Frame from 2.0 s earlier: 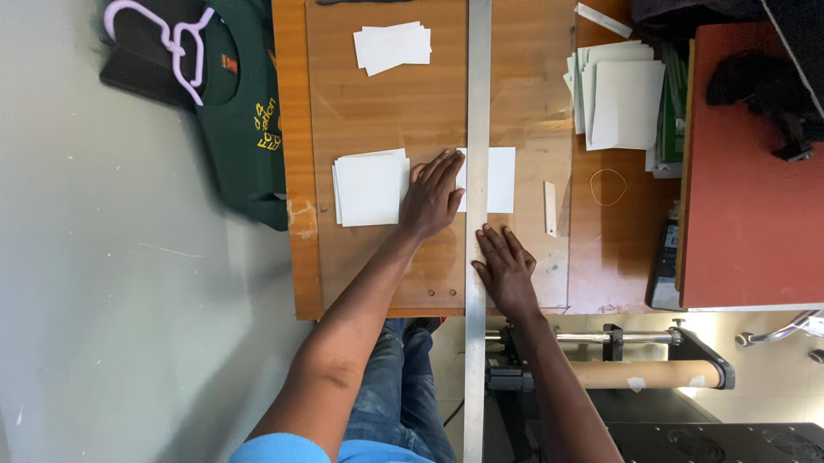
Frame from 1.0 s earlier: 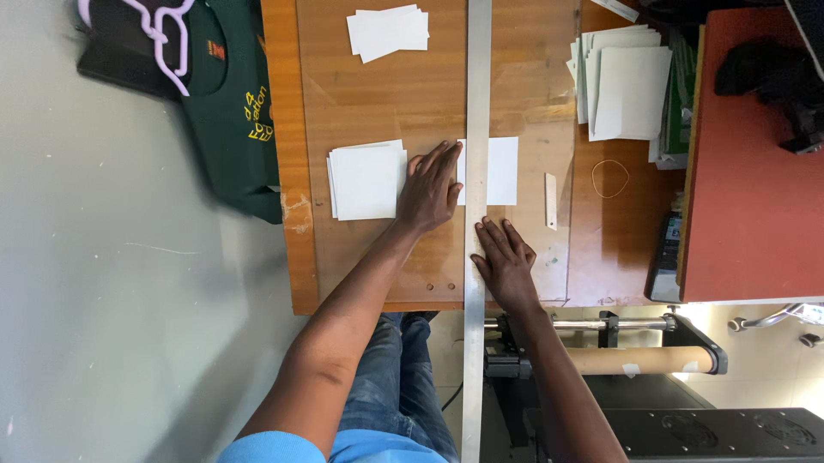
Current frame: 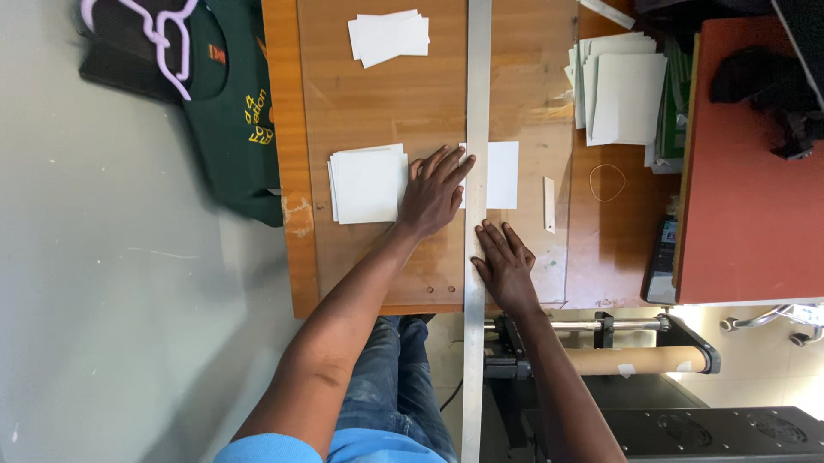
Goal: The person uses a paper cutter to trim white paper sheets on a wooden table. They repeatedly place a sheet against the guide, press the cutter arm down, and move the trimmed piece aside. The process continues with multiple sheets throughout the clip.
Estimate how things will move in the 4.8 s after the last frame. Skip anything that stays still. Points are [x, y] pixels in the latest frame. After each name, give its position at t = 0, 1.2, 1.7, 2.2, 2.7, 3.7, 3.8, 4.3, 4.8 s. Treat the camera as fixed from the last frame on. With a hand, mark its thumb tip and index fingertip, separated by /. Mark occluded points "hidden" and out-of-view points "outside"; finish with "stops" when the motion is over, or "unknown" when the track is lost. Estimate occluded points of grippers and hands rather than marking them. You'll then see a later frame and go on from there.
left hand: [459, 187]/[473, 158] [460, 189]/[473, 159] [461, 189]/[473, 158] [463, 190]/[467, 153] [474, 201]/[477, 164] [472, 204]/[475, 164] stops
right hand: [475, 260]/[477, 229] [474, 260]/[475, 229] [475, 260]/[476, 229] [474, 260]/[475, 229] [474, 259]/[476, 229] [472, 260]/[474, 230] [472, 259]/[474, 229] [536, 215]/[553, 213] [542, 210]/[550, 214]

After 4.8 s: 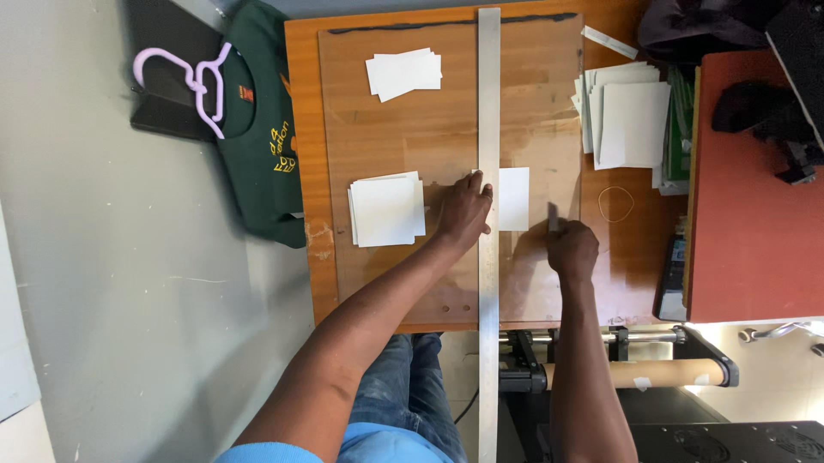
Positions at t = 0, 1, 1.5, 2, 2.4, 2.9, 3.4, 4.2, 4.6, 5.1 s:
snap-off cutter blade: [554, 221] [497, 200] [498, 253] [497, 176] [494, 242] [551, 228] stops
white paper sheet: [501, 198] [501, 198] [501, 198] [501, 198] [501, 198] [501, 198] [474, 197] [461, 181] [445, 159] [442, 135]
left hand: [486, 230]/[487, 190] [491, 244]/[489, 187] [485, 240]/[487, 187] [490, 240]/[489, 184] [486, 219]/[486, 188] [488, 239]/[485, 179] [484, 232]/[475, 182] [456, 195]/[463, 161] [447, 185]/[448, 147] [435, 162]/[448, 127]
right hand: [552, 231]/[559, 234] [505, 197]/[496, 191] [501, 269]/[497, 249] [506, 184]/[496, 165] [498, 256]/[494, 237] [544, 241]/[556, 222] [484, 237]/[501, 214] [482, 247]/[508, 206] stops

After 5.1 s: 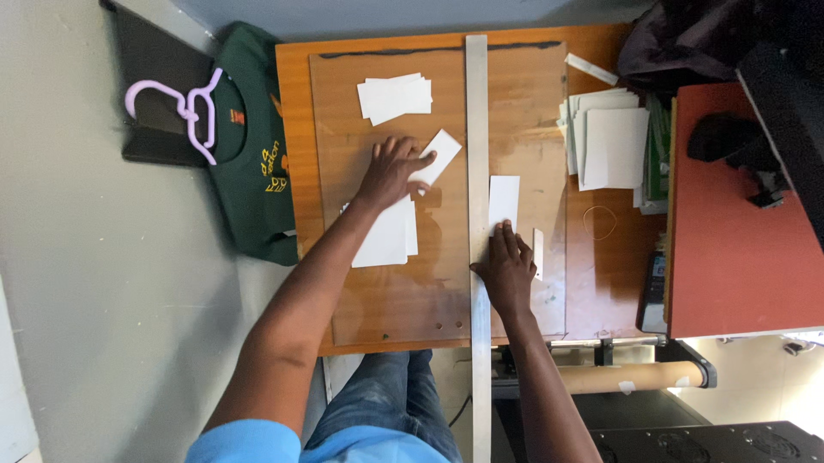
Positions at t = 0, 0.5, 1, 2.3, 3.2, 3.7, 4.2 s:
white paper sheet: [434, 161] [438, 149] [414, 103] [428, 98] [428, 98] hidden hidden
white paper strip: [503, 205] [503, 205] [503, 205] [416, 100] [406, 119] stops
white paper sheet: [382, 237] [382, 237] [382, 237] [382, 237] [386, 238] [440, 214] [476, 220]
left hand: [427, 186]/[440, 154] [419, 172]/[423, 139] [377, 112]/[393, 97] [417, 105]/[399, 71] [385, 240]/[383, 209] [419, 227]/[424, 216] [464, 243]/[464, 206]
right hand: [473, 267]/[499, 226] [474, 269]/[499, 227] [473, 269]/[498, 227] [468, 269]/[508, 222] [475, 270]/[495, 231] [472, 268]/[493, 230] [472, 267]/[482, 230]

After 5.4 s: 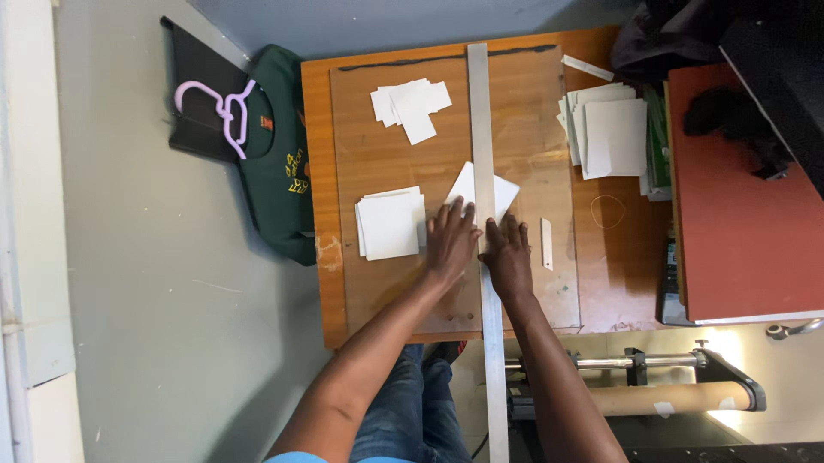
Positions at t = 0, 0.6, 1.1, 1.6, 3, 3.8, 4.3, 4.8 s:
snap-off cutter blade: [547, 243] [547, 243] [547, 243] [547, 243] [547, 243] [547, 243] [542, 238] [513, 200]
left hand: [479, 230]/[473, 207] [477, 221]/[470, 190] [479, 222]/[470, 186] [485, 219]/[471, 172] [478, 213]/[479, 179] [480, 231]/[475, 192] [477, 207]/[477, 196] [480, 230]/[480, 186]
right hand: [482, 256]/[490, 221] [480, 254]/[487, 219] [479, 255]/[486, 222] [479, 255]/[488, 222] [482, 255]/[489, 221] [498, 243]/[504, 239] [544, 250]/[546, 253] [513, 210]/[521, 188]

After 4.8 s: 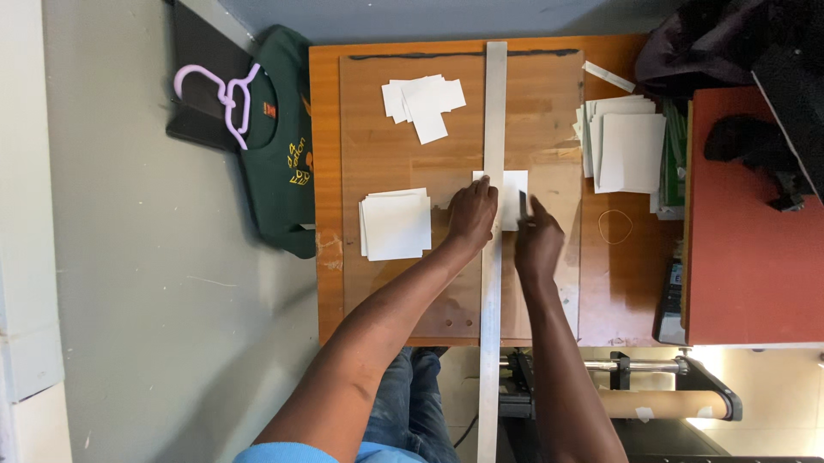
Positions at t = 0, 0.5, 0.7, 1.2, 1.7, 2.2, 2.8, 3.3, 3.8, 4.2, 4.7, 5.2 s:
snap-off cutter blade: [523, 211] [508, 181] [502, 193] [504, 254] [515, 191] [507, 216] [545, 247] [546, 249] stops
white paper sheet: [503, 201] [503, 201] [503, 201] [503, 201] [503, 201] [503, 201] [503, 201] [476, 190] [444, 171] [445, 168] [455, 136] [426, 121]
left hand: [485, 236]/[488, 192] [487, 235]/[496, 190] [486, 233]/[494, 185] [482, 219]/[493, 188] [486, 214]/[495, 187] [490, 206]/[497, 187] [489, 241]/[496, 189] [488, 236]/[489, 190] [470, 196]/[448, 159] [460, 194]/[442, 160] [442, 156]/[450, 138] [488, 175]/[487, 141]
right hand: [521, 221]/[532, 199] [514, 185]/[506, 170] [510, 194]/[502, 185] [506, 268]/[503, 250] [518, 198]/[515, 181] [511, 220]/[505, 206] [539, 258]/[544, 247] [541, 248]/[556, 237] [485, 271]/[497, 246] stops

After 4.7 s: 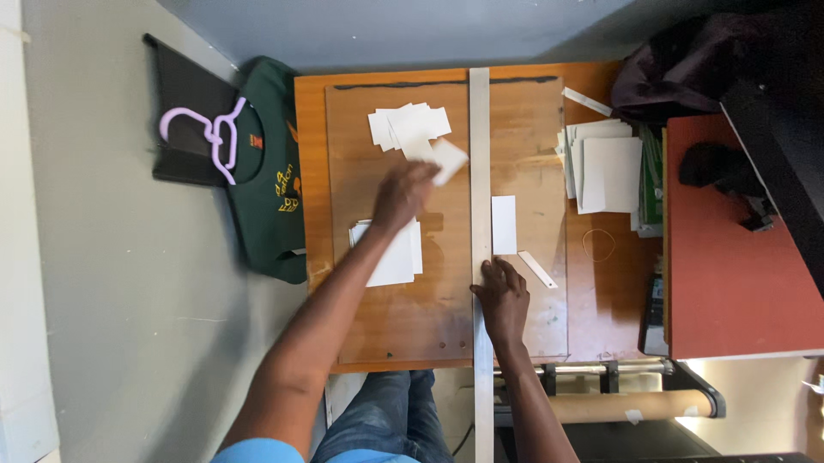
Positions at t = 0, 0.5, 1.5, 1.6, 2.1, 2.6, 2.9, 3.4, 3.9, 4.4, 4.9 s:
white paper sheet: [442, 163] [413, 149] [413, 149] [413, 149] hidden hidden hidden hidden hidden hidden hidden
white paper strip: [503, 225] [503, 225] [420, 127] [404, 134] stops
white paper sheet: [391, 258] [391, 258] [391, 258] [391, 258] [388, 253] [410, 262] [449, 246] [454, 237] [481, 236] stops
left hand: [429, 181]/[437, 163] [475, 197]/[473, 164] [411, 136]/[421, 121] [394, 145]/[403, 133] [378, 259]/[373, 223] [404, 237]/[401, 230] [442, 221]/[446, 213] [448, 219]/[445, 207] [466, 242]/[464, 210] stops

